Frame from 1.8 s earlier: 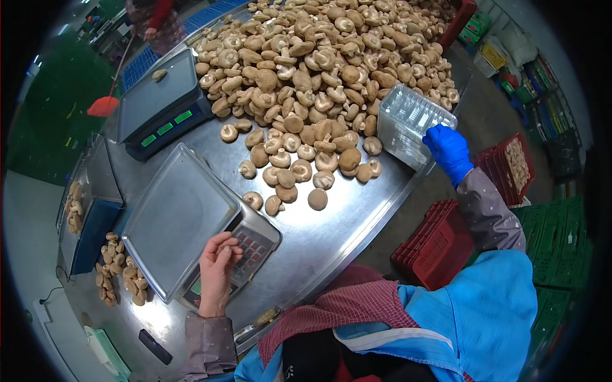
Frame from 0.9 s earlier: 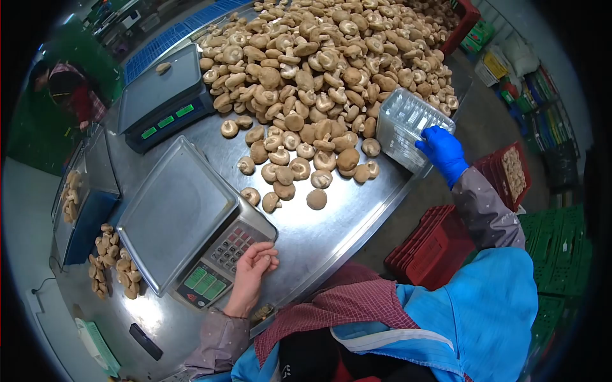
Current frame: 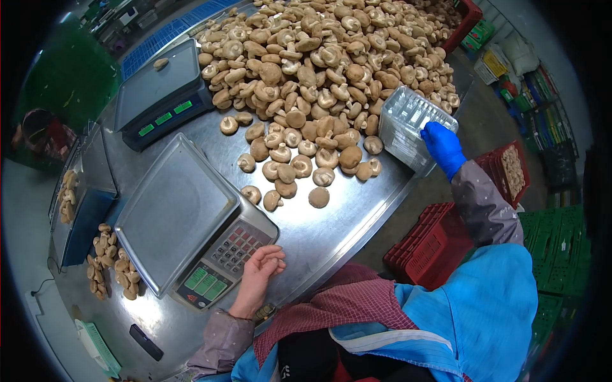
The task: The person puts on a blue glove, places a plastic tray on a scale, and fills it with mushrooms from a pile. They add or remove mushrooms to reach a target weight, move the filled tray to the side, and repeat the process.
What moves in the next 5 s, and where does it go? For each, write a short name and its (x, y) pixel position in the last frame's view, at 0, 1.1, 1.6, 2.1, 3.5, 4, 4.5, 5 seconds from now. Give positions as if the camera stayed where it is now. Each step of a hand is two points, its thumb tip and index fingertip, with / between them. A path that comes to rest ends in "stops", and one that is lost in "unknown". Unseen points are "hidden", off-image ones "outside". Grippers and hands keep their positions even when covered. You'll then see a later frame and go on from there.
clear plastic tray: (421, 116) (311, 137) (305, 173) (272, 192) (181, 209) stops
round brown mushroom: hidden hidden hidden (276, 219) (171, 246) (172, 247) (170, 241) (168, 235)
right hand: (421, 133)/(426, 132) (341, 84)/(345, 66) (344, 148)/(339, 137) (343, 115)/(324, 108) (180, 245)/(160, 216) (208, 212)/(188, 198) (179, 213)/(164, 187) (186, 176)/(182, 156)

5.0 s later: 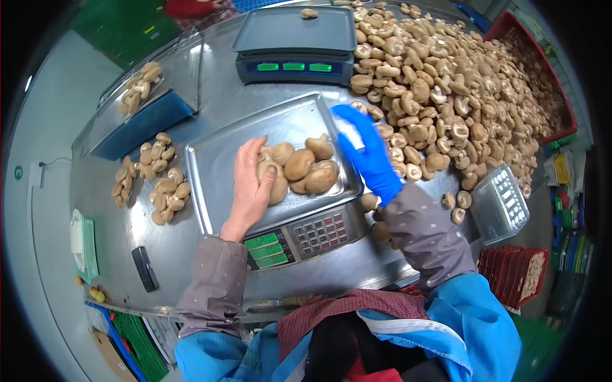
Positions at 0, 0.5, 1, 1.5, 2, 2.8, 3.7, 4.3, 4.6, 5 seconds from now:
clear plastic tray: (297, 170) (297, 170) (297, 170) (297, 170) (297, 170) (286, 167) (132, 212) (132, 207) stops
black smartphone: (145, 268) (145, 268) (145, 268) (145, 268) (145, 268) (145, 268) (145, 268) (144, 266) (145, 279) (140, 294)
round brown mushroom: (274, 189) (274, 190) (279, 186) (279, 186) (279, 186) (273, 184) (134, 225) (136, 221) (136, 221) hidden
round brown mushroom: hidden (361, 137) (281, 162) (281, 160) (281, 160) (276, 157) (125, 211) (128, 209) (128, 209) hidden
left hand: (277, 167)/(265, 142) (277, 191)/(248, 154) (295, 186)/(265, 147) (224, 173)/(210, 152) (191, 187)/(191, 174) (245, 197)/(239, 172) (134, 237)/(127, 233) (141, 252)/(126, 248) (138, 272)/(126, 272) (130, 272)/(118, 270)
right hand: (336, 143)/(337, 120) (357, 136)/(354, 110) (281, 161)/(277, 148) (342, 120)/(339, 102) (381, 160)/(378, 144) (327, 156)/(331, 138) (321, 162)/(323, 147) (313, 167)/(320, 151) (324, 172)/(330, 155) (440, 186)/(447, 168)

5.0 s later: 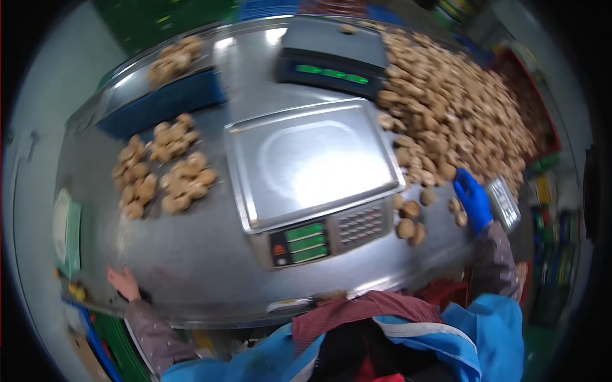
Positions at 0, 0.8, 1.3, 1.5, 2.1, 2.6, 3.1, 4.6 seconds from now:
clear plastic tray: hidden (505, 200) (513, 191) (441, 251) (435, 162) (423, 185) (432, 205) (321, 171)
left hand: (123, 268)/(108, 263) (382, 247)/(387, 231) (447, 217)/(437, 199) (430, 249)/(426, 248) (436, 165)/(435, 164) (422, 199)/(420, 191) (423, 230)/(417, 207) (203, 218)/(184, 215)
right hand: (458, 186)/(462, 172) (501, 214)/(503, 215) (516, 204)/(518, 206) (453, 262)/(455, 255) (473, 136)/(480, 124) (459, 168)/(459, 160) (470, 186)/(474, 171) (375, 218)/(367, 211)

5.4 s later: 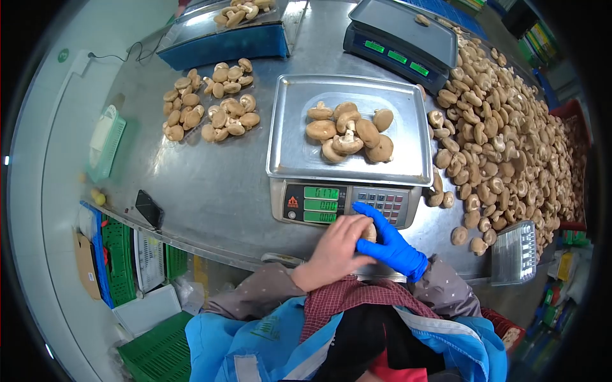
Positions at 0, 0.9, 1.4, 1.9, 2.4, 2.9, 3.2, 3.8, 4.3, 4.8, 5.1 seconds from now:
clear plastic tray: (349, 134) (349, 134) (349, 134) (317, 135) (181, 167) (180, 159) stops
brown shiitake mushroom: (367, 232) (371, 139) (375, 137) (335, 130) (185, 160) (183, 153) (183, 154) hidden hidden hidden hidden
left hand: (369, 256)/(366, 219) (356, 141)/(341, 118) (308, 134)/(292, 114) (276, 161)/(273, 139) (172, 192)/(166, 182) (168, 184)/(164, 179) (161, 187)/(156, 182) (215, 120)/(214, 106) (360, 159)/(362, 144) (392, 192)/(396, 184) (394, 201)/(399, 194)
right hand: (362, 241)/(361, 204) (364, 142)/(375, 116) (402, 132)/(412, 113) (375, 131)/(377, 113) (375, 140)/(369, 131) (449, 168)/(446, 157) (526, 252)/(529, 249) (518, 264)/(519, 268) stops

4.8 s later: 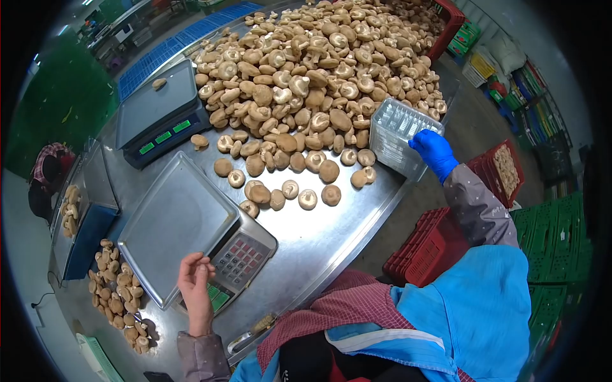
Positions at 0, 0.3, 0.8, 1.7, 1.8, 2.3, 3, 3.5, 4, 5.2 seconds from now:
clear plastic tray: (409, 124) (409, 123) (338, 235) (290, 151) (291, 157) (296, 191) (176, 234) stops
brown shiitake mushroom: hidden hidden hidden hidden hidden hidden hidden (131, 256) (133, 244) hidden
brown shiitake mushroom: hidden hidden hidden hidden hidden hidden hidden (165, 210) (162, 233) hidden
left hand: (203, 264)/(202, 255) (213, 265)/(213, 256) (294, 255)/(295, 242) (309, 165)/(306, 153) (311, 178)/(303, 161) (295, 221)/(281, 201) (170, 269)/(150, 250) (139, 265)/(121, 257) (127, 245)/(128, 241) (131, 271)/(127, 259)
right hand: (409, 145)/(417, 144) (410, 143)/(416, 143) (351, 234)/(352, 228) (314, 124)/(319, 107) (319, 138)/(321, 119) (358, 127)/(343, 130) (168, 231)/(157, 220) (154, 205)/(150, 196) (169, 243)/(146, 222) (223, 166)/(222, 151)

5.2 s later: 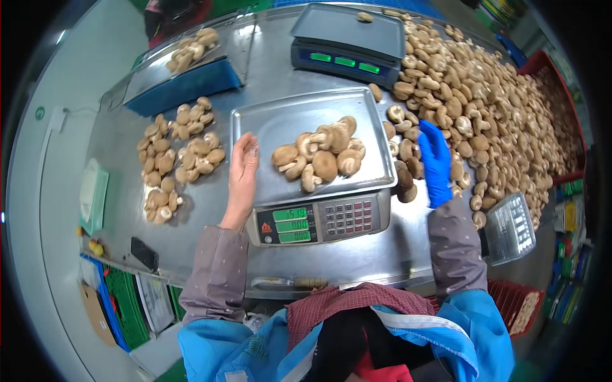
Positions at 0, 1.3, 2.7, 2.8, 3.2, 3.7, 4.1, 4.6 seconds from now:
clear plastic tray: (318, 156) (318, 156) (182, 235) (178, 236) stops
clear plastic tray: hidden hidden hidden hidden hidden (519, 223) (522, 224) (417, 261)
left hand: (252, 149)/(250, 134) (319, 188)/(284, 143) (176, 262)/(164, 251) (176, 265)/(164, 253) (168, 265)/(159, 258) (155, 229)/(144, 220) (209, 194)/(201, 176) (408, 259)/(405, 244)
right hand: (418, 139)/(421, 126) (303, 172)/(295, 142) (351, 160)/(344, 149) (387, 158)/(380, 147) (508, 202)/(514, 193) (512, 226)/(515, 227) (512, 223)/(514, 224) (429, 278)/(435, 262)

